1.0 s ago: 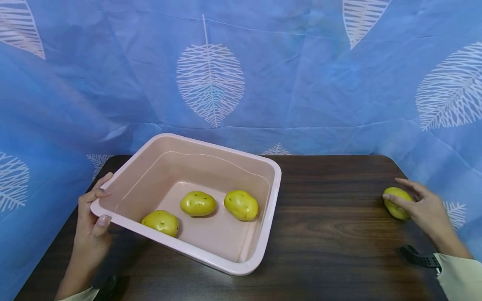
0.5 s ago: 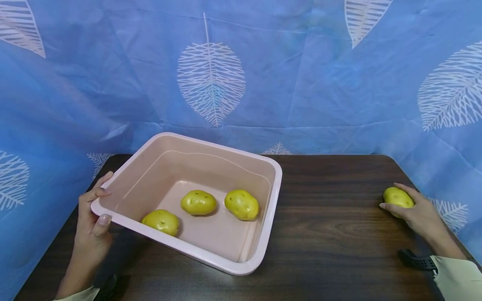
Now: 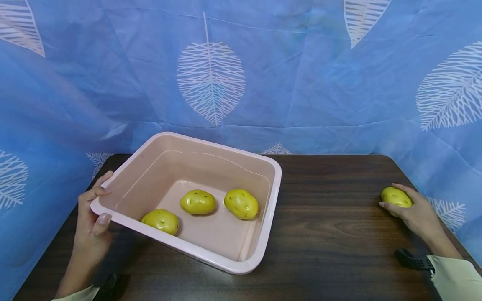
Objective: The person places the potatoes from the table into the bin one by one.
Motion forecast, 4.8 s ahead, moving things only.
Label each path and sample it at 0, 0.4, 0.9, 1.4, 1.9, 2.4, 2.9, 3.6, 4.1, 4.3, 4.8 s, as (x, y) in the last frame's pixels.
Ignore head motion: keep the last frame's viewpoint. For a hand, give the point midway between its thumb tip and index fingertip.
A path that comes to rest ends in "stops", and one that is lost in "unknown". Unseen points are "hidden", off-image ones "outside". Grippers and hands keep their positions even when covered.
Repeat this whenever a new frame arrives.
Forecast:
yellow potato: (396, 201) (389, 196) (375, 186) (357, 175) (329, 165) (284, 158) (232, 150) (177, 159) (173, 166) (174, 165) (184, 184)
right hand: (394, 192) (385, 186) (372, 176) (355, 165) (325, 155) (278, 148) (223, 139) (167, 150) (163, 163) (164, 164) (166, 157)

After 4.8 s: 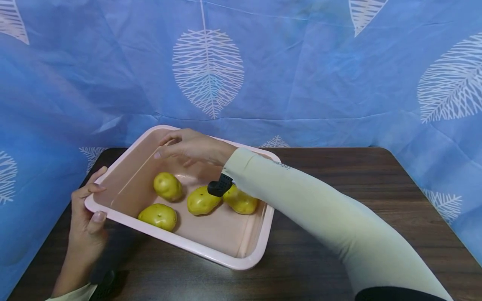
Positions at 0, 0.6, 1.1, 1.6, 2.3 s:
right hand: (162, 152) (162, 156) (168, 136) (219, 134) (305, 152)

